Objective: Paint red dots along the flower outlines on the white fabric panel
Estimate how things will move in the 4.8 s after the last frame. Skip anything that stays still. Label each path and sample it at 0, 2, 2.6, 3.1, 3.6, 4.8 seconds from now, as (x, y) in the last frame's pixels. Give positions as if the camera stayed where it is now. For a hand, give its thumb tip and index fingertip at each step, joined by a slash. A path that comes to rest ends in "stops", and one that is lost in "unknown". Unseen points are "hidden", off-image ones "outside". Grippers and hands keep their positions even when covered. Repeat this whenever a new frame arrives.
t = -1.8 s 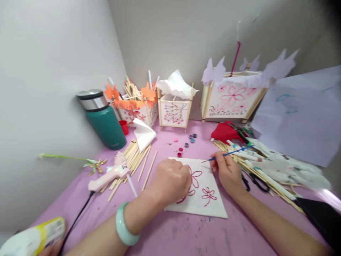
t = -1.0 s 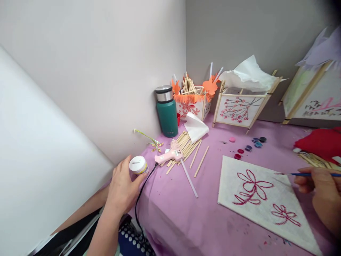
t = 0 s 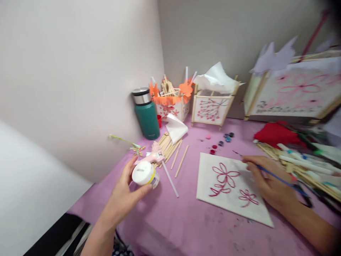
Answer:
yellow paint jar: (150, 180) hidden (171, 199) (176, 222) outside (156, 221)
white jar lid: (143, 173) hidden (180, 189) (179, 212) hidden (191, 213)
thin blue paintbrush: (267, 173) (241, 146) (241, 152) stops
right hand: (249, 166)/(242, 161) (245, 145)/(229, 140) (172, 211)/(177, 178) (172, 210)/(182, 202) unknown

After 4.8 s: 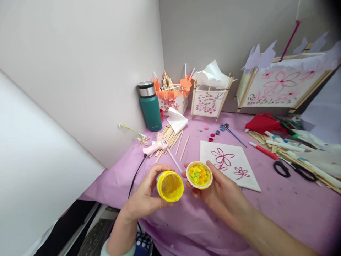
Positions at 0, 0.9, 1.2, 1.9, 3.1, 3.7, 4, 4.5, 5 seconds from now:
yellow paint jar: (170, 186) (163, 186) (165, 184) (161, 176) (163, 180) (157, 177) (160, 185) (156, 215) (139, 168)
white jar lid: (199, 175) (195, 173) (181, 168) (193, 194) (187, 203) (184, 175) (170, 172) (157, 196) (139, 156)
left hand: (175, 204)/(169, 171) (162, 209)/(167, 171) (164, 205)/(167, 171) (167, 191)/(160, 161) (164, 188)/(163, 163) (160, 193)/(153, 162) (163, 202)/(162, 167) (139, 200)/(167, 195) (142, 168)/(136, 154)
right hand: (206, 162)/(189, 167) (202, 161)/(187, 165) (184, 174)/(175, 156) (193, 202)/(171, 176) (184, 209)/(174, 194) (191, 182)/(177, 156) (176, 187)/(162, 156) (171, 214)/(141, 182) (155, 163)/(150, 136)

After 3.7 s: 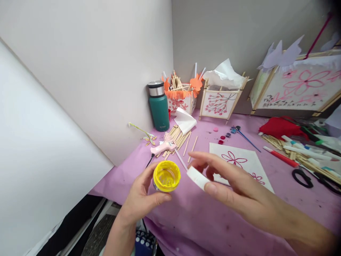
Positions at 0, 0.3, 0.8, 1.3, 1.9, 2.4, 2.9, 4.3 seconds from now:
yellow paint jar: (166, 178) (169, 186) (166, 218) (148, 167) (139, 153) stops
white jar lid: (199, 178) (184, 175) (173, 200) (148, 156) (137, 146) stops
thin blue paintbrush: (248, 140) (248, 140) (248, 140) (248, 140) (248, 140) (248, 140) (248, 131) (262, 145)
left hand: (170, 195)/(163, 163) (174, 205)/(172, 168) (150, 201)/(176, 197) (151, 168)/(144, 154) (142, 158)/(141, 151) (182, 159)/(179, 157) (213, 142)/(207, 150) (232, 142)/(230, 146)
right hand: (205, 186)/(190, 158) (189, 191)/(175, 158) (187, 220)/(155, 183) (167, 164)/(162, 136) (210, 146)/(188, 157) (202, 161)/(174, 165) (248, 132)/(245, 133) (254, 143)/(245, 135)

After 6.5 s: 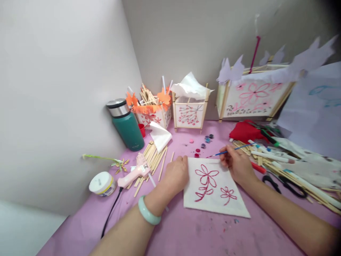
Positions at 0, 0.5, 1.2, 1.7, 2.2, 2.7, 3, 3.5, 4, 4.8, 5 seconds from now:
thin blue paintbrush: (228, 151) (226, 150) (224, 145) (218, 145) (214, 146) (215, 146) (231, 139) (241, 152) (240, 153) stops
right hand: (226, 146)/(221, 151) (225, 143)/(220, 149) (213, 144)/(212, 147) (205, 147)/(205, 153) (202, 149)/(201, 155) (204, 148)/(204, 155) (216, 139)/(213, 145) (234, 149)/(231, 157) (232, 152)/(229, 160) stops

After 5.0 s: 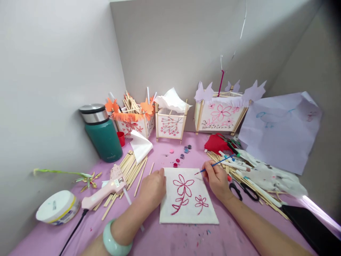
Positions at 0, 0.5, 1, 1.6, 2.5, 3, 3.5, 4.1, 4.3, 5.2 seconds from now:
left hand: (164, 177)/(164, 177) (164, 177)/(164, 176) (163, 175)/(164, 170) (161, 175)/(159, 180) (162, 177)/(166, 170) (164, 179)/(169, 172) (167, 179)/(171, 172) (166, 180)/(171, 174) stops
right hand: (206, 163)/(205, 172) (206, 164)/(204, 172) (206, 164)/(204, 172) (207, 163)/(203, 169) (211, 156)/(206, 162) (206, 158)/(202, 163) (208, 158)/(204, 166) (202, 164)/(201, 165) (203, 162)/(203, 167) (201, 162)/(202, 168)

